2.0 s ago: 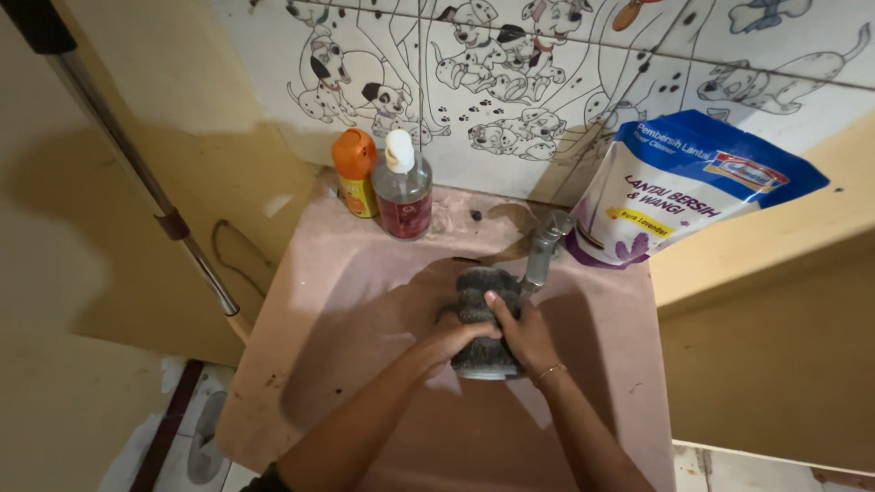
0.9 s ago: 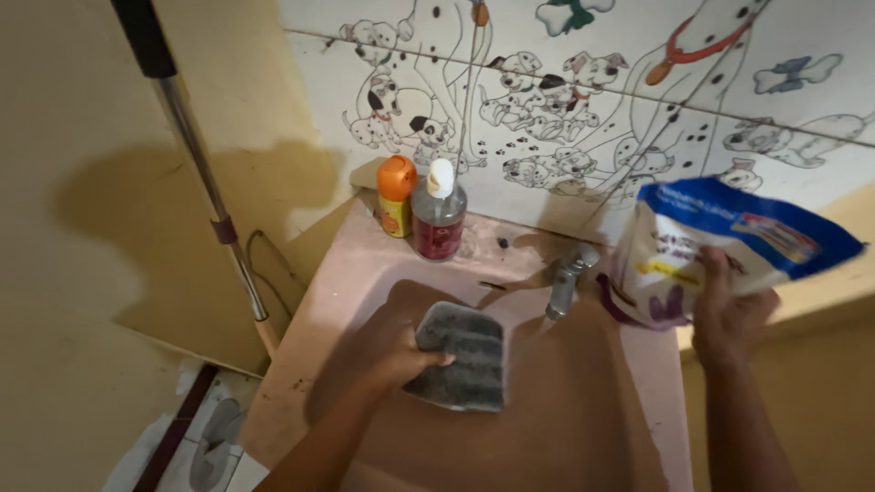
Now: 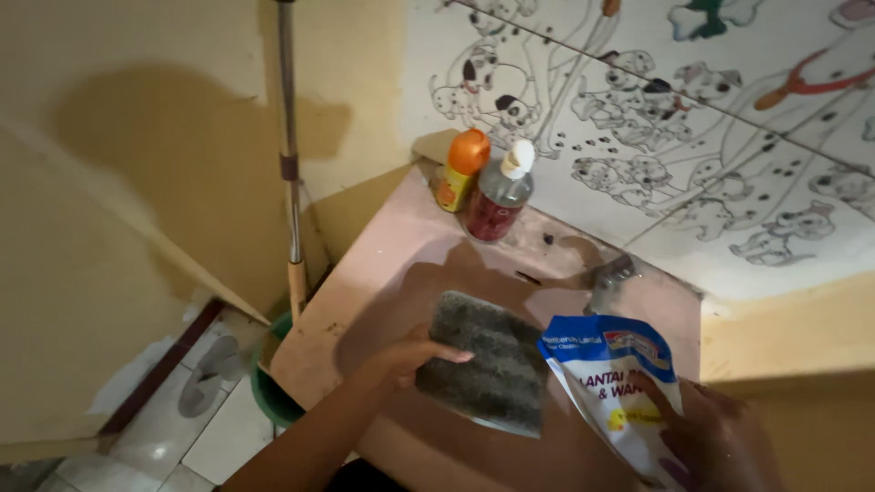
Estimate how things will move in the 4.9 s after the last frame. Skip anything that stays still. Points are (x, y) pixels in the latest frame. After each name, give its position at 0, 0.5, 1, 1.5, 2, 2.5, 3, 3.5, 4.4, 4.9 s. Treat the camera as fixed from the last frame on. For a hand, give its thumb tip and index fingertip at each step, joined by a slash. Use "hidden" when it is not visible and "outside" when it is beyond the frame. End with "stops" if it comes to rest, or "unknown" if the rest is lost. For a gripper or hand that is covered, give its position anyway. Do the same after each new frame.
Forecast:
gray mop pad with white backing: (485, 364) (489, 368) (491, 354) (486, 357) (508, 363) (541, 354) (507, 331) (453, 328) (476, 339) (480, 351)
blue and white floor cleaner pouch: (618, 394) (608, 393) (732, 349) (754, 258) (751, 267) stops
left hand: (468, 359)/(478, 336) (474, 360)/(487, 338) (465, 343)/(483, 335) (458, 346)/(475, 344) (487, 333)/(499, 337) (528, 312)/(510, 298) (484, 285)/(500, 305) (423, 249)/(439, 273) (466, 288)/(464, 320) (466, 309)/(456, 312)
right hand: (666, 441)/(641, 379) (631, 394)/(630, 376) (775, 360)/(754, 363) (787, 266)/(782, 256) (559, 359)/(552, 344) (595, 340)/(597, 348) (501, 309)/(507, 327) (487, 328)/(491, 339) (470, 293)/(486, 325) (481, 283)/(497, 311)

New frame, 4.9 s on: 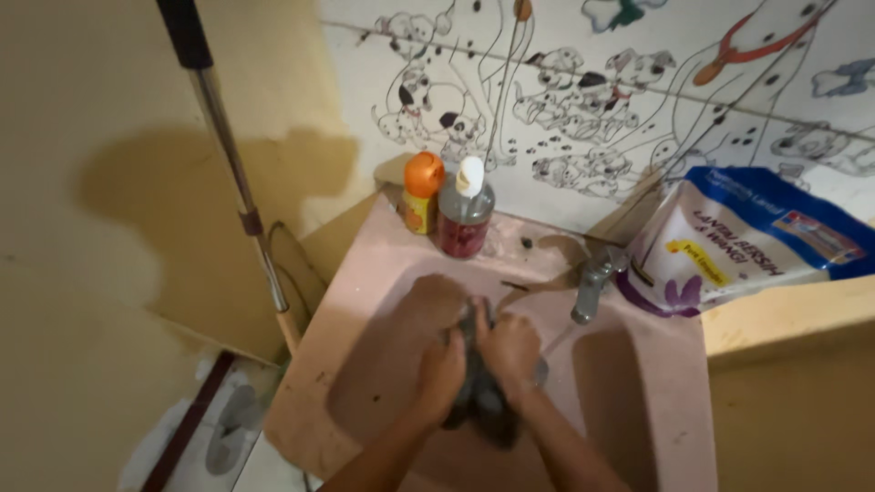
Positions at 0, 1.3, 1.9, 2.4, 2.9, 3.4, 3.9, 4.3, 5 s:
gray mop pad with white backing: (477, 377) (538, 376) (530, 386) (505, 418) (512, 373) (521, 399) (509, 387) (525, 379) (520, 386)
left hand: (457, 335)/(450, 339) (553, 326)/(533, 317) (541, 298)/(529, 313) (526, 314)/(521, 335) (489, 289)/(520, 311) (519, 306)/(529, 316) (537, 311)/(548, 327) (522, 365)/(502, 333) (517, 406)/(502, 380)
right hand: (465, 308)/(487, 332) (563, 338)/(590, 334) (555, 342)/(568, 340) (535, 316)/(537, 329) (546, 363)/(551, 356) (547, 339)/(545, 340) (502, 400)/(578, 332) (556, 351)/(560, 341) (512, 365)/(532, 349)

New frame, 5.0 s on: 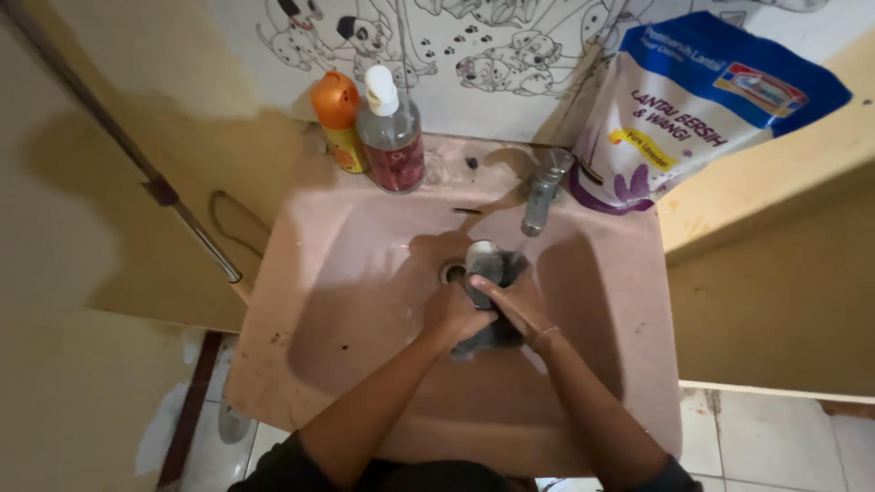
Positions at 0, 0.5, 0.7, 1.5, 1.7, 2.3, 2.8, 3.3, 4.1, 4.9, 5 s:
gray mop pad with white backing: (489, 298) (478, 302) (480, 290) (497, 307) (487, 298) (464, 300) (475, 318) (484, 312) (458, 303) (445, 288) (430, 286)
left hand: (490, 317)/(473, 296) (497, 303)/(488, 316) (505, 305)/(504, 293) (516, 319)/(508, 311) (507, 293)/(515, 307) (464, 278)/(491, 308) (459, 288)/(505, 316) (501, 342)/(493, 327) (442, 323)/(446, 295) (403, 277)/(433, 270) (391, 278)/(425, 268)
right hand: (476, 279)/(497, 261) (490, 255)/(483, 264) (482, 242)/(477, 249) (489, 248)/(498, 257) (550, 251)/(558, 249) (577, 248)/(580, 217) (546, 258)/(493, 251) (465, 273)/(486, 273) (504, 287)/(498, 273) (526, 262)/(490, 267) (515, 268)/(496, 258)

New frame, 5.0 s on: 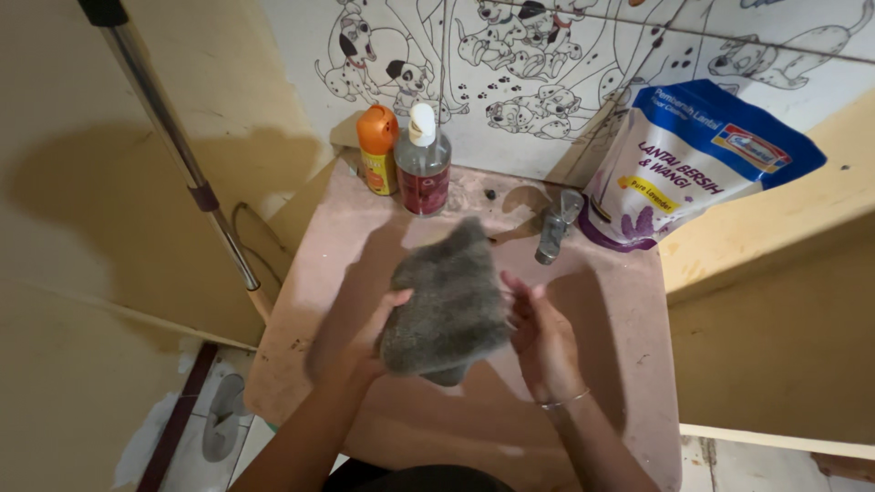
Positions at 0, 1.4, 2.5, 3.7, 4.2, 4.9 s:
gray mop pad with white backing: (446, 306) (436, 294) (418, 296) (489, 315) (456, 314) (471, 326)
left hand: (411, 295)/(441, 289) (408, 242)/(435, 257) (395, 231)/(403, 242) (501, 348)/(497, 280) (456, 321)/(452, 276) (489, 303)/(488, 304)
right hand: (529, 293)/(509, 284) (581, 209)/(581, 179) (465, 334)/(461, 271) (508, 303)/(498, 300) (578, 227)/(590, 187) (480, 308)/(479, 291)

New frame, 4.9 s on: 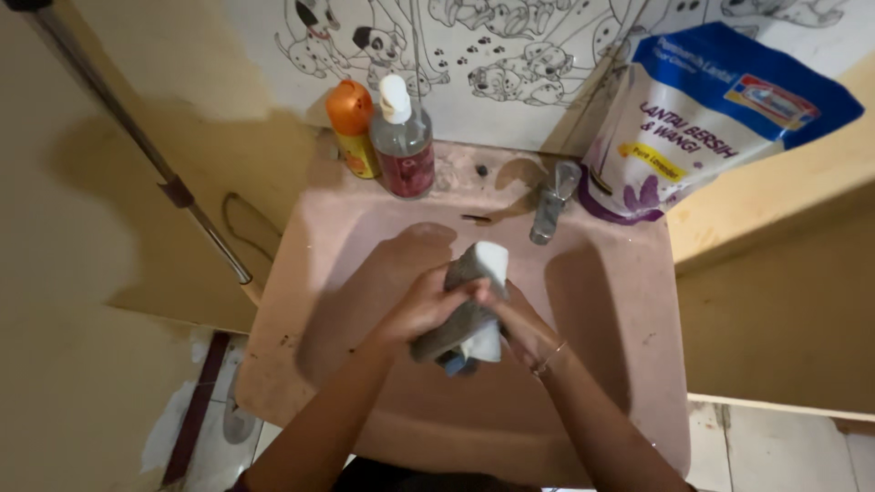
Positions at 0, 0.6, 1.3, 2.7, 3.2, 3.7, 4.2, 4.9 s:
gray mop pad with white backing: (468, 309) (487, 310) (489, 318) (482, 306) (476, 345) (470, 313) (468, 317) (473, 303)
left hand: (483, 286)/(483, 286) (476, 318)/(490, 289) (477, 305)/(488, 336) (457, 304)/(494, 326) (486, 343)/(501, 349) (494, 330)/(480, 305) (487, 336)/(461, 284) (446, 282)/(479, 314)
right hand: (475, 290)/(477, 271) (495, 289)/(503, 260) (556, 290)/(502, 261) (525, 279)/(472, 259) (481, 274)/(481, 276) (465, 270)/(471, 280) (464, 272)/(461, 282) (551, 272)/(483, 234)

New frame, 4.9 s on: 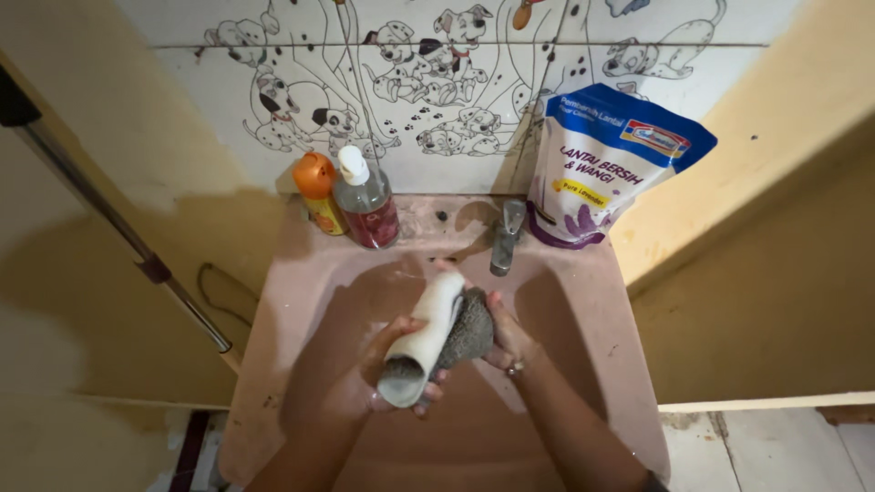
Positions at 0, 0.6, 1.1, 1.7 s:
gray mop pad with white backing: (440, 335) (435, 352) stops
left hand: (415, 319)/(448, 345) (455, 371)/(450, 362) (459, 380)/(431, 351) (403, 362)/(371, 313)
right hand: (503, 296)/(442, 271) (411, 309)/(413, 287) (424, 308)/(436, 311) (461, 315)/(440, 313)

